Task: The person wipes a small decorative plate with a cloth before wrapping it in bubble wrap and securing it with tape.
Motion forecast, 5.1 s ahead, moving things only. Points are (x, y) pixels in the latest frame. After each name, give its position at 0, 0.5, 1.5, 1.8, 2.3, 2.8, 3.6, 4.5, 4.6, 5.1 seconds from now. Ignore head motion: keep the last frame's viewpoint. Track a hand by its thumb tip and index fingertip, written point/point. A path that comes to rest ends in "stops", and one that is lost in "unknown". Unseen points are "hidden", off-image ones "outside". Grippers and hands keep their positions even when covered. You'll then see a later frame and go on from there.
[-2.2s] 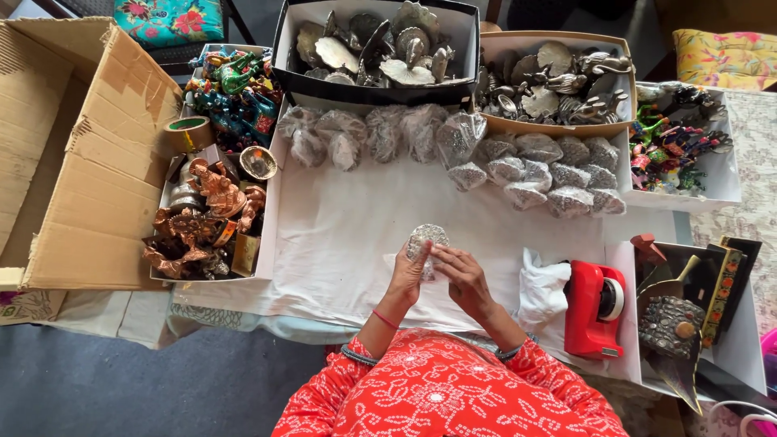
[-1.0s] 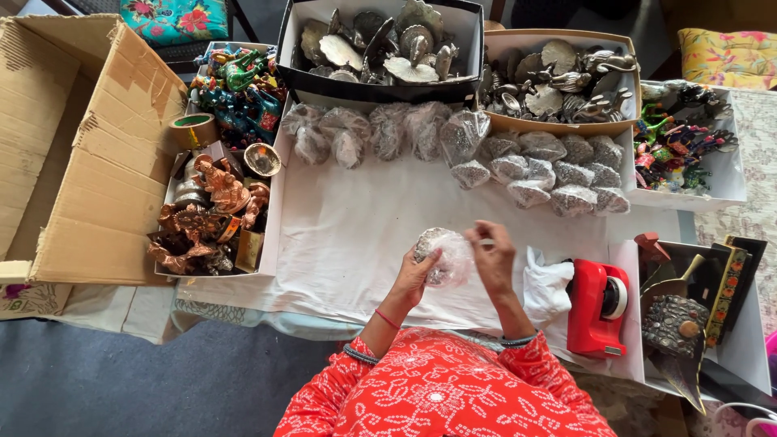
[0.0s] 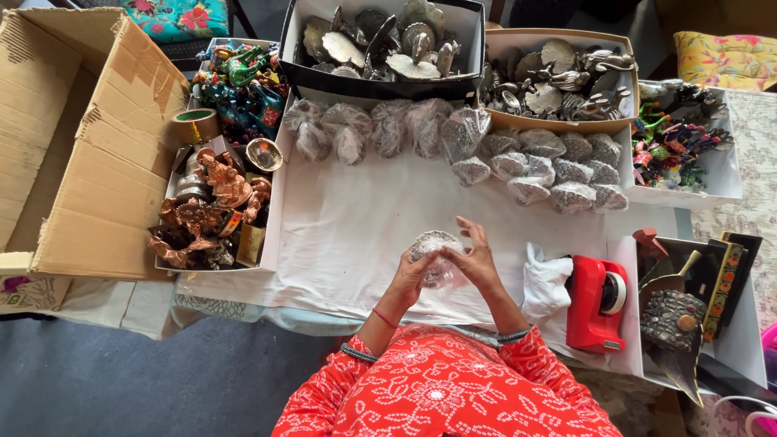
small silver decorative plate: (433, 250) (438, 251) (418, 233) (416, 232) (403, 226) (382, 231) (394, 230) (406, 239) (405, 236) (415, 244)
piece of clear bubble wrap: (439, 261) (448, 270) (429, 240) (433, 240) (427, 230) (405, 230) (427, 229) (434, 235) (433, 236) (445, 243)
left hand: (435, 251)/(438, 245) (446, 252)/(448, 247) (421, 225)/(422, 220) (418, 224)/(420, 219) (402, 217)/(403, 211) (376, 223)/(382, 220) (397, 228)/(393, 223) (411, 244)/(407, 233) (409, 243)/(405, 231) (419, 252)/(421, 241)
right hand: (438, 249)/(457, 217) (443, 242)/(444, 236) (438, 264)/(447, 244) (472, 243)/(474, 238) (435, 258)/(441, 236) (406, 261)/(386, 270) (409, 259)/(408, 252) (417, 256)/(426, 248) (420, 267)/(427, 261) (439, 246)/(441, 218)

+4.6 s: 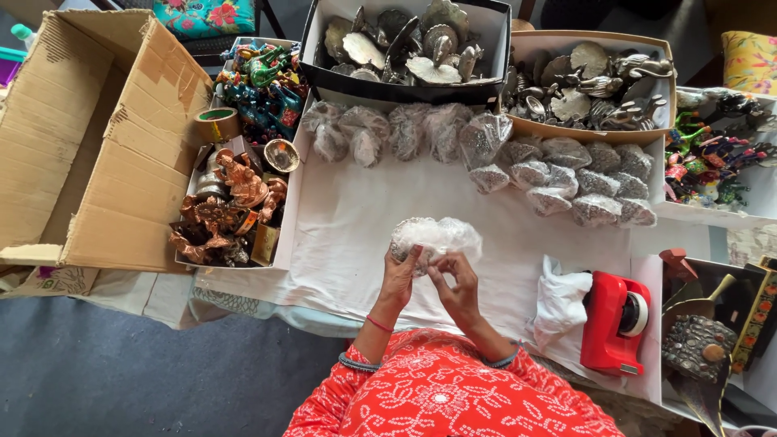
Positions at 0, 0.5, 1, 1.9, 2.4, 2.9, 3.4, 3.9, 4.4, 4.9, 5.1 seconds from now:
small silver decorative plate: (415, 239) (425, 248) (428, 247) (433, 251) (436, 255) (437, 261) (442, 263) (447, 264) stops
piece of clear bubble wrap: (443, 240) (455, 248) (435, 254) (438, 259) (441, 252) (446, 263) (446, 257) (457, 258) (450, 263) stops
left hand: (419, 246)/(416, 234) (428, 256)/(431, 244) (434, 251)/(432, 236) (441, 258)/(448, 251) (449, 265)/(449, 256) (446, 267)/(455, 264) (461, 279)/(454, 263) (451, 256)/(460, 272) (449, 259)/(459, 251) (453, 260)/(459, 259) (446, 251)/(455, 252)
right hand: (429, 271)/(436, 266) (449, 251)/(453, 222) (434, 260)/(447, 227) (450, 263)/(446, 258) (442, 266)/(455, 223) (453, 262)/(444, 234) (455, 257)/(458, 246) (478, 247)/(481, 230) (459, 265)/(459, 249) (460, 248)/(464, 247) (466, 235)/(458, 225)

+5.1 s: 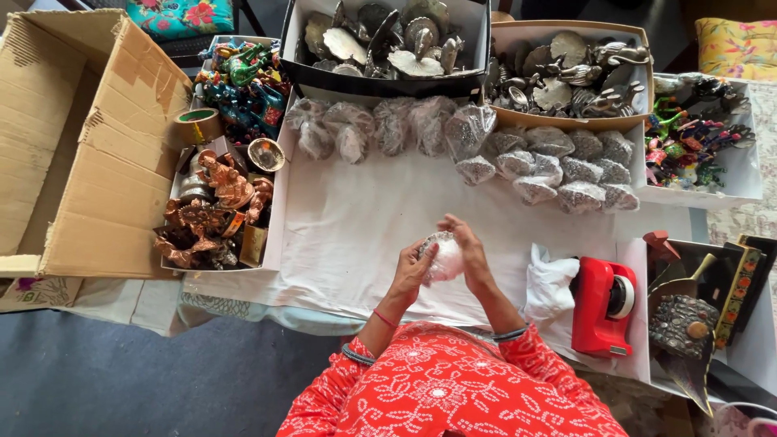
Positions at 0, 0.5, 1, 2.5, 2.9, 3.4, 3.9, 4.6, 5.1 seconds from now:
small silver decorative plate: (439, 254) (445, 249) (427, 237) (436, 250) (439, 249) (449, 246) (445, 252) stops
piece of clear bubble wrap: (443, 259) (445, 254) (430, 240) (435, 256) (440, 254) stops
left hand: (435, 244)/(444, 245) (447, 255)/(447, 241) (421, 232)/(424, 222) (433, 249)/(435, 241) (418, 242)/(423, 228) (438, 250)/(436, 245) (433, 249)/(436, 248) (441, 260)/(440, 247) (438, 251)/(441, 248)
right hand: (454, 228)/(446, 219) (449, 240)/(451, 239) (468, 232)/(457, 221) (442, 242)/(450, 218) (452, 241)/(446, 238) (457, 244)/(459, 240) (455, 245)/(451, 243) (439, 240)/(446, 243) (458, 238)/(449, 236)

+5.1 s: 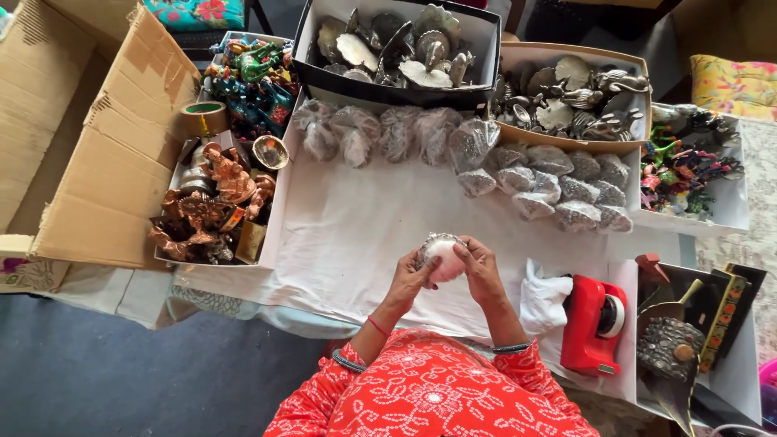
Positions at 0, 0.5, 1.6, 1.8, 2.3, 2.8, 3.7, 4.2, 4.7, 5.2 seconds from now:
small silver decorative plate: (441, 256) (435, 256) (438, 261) (438, 262) (437, 261) (443, 268) (441, 265) (441, 270) (437, 264) (421, 269)
piece of clear bubble wrap: (443, 260) (437, 261) (440, 263) (440, 266) (439, 265) (445, 272) (444, 268) (444, 275) (440, 268) (423, 273)
white wiping cloth: (544, 301) (544, 301) (499, 278) (479, 271) (428, 203) stops
left hand: (437, 257)/(440, 254) (430, 257)/(434, 258) (438, 265)/(434, 261) (440, 266)/(435, 264) (435, 258)/(440, 254) (444, 270)/(444, 262) (439, 265)/(442, 259) (438, 261)/(439, 266) (429, 253)/(436, 258) (413, 260)/(418, 260)
right hand: (458, 245)/(449, 242) (448, 244)/(444, 247) (444, 248)/(443, 235) (442, 252)/(440, 246) (446, 259)/(444, 252) (452, 249)/(450, 248) (455, 246)/(454, 241) (445, 256)/(444, 253) (464, 251)/(452, 249) (441, 232)/(453, 218)

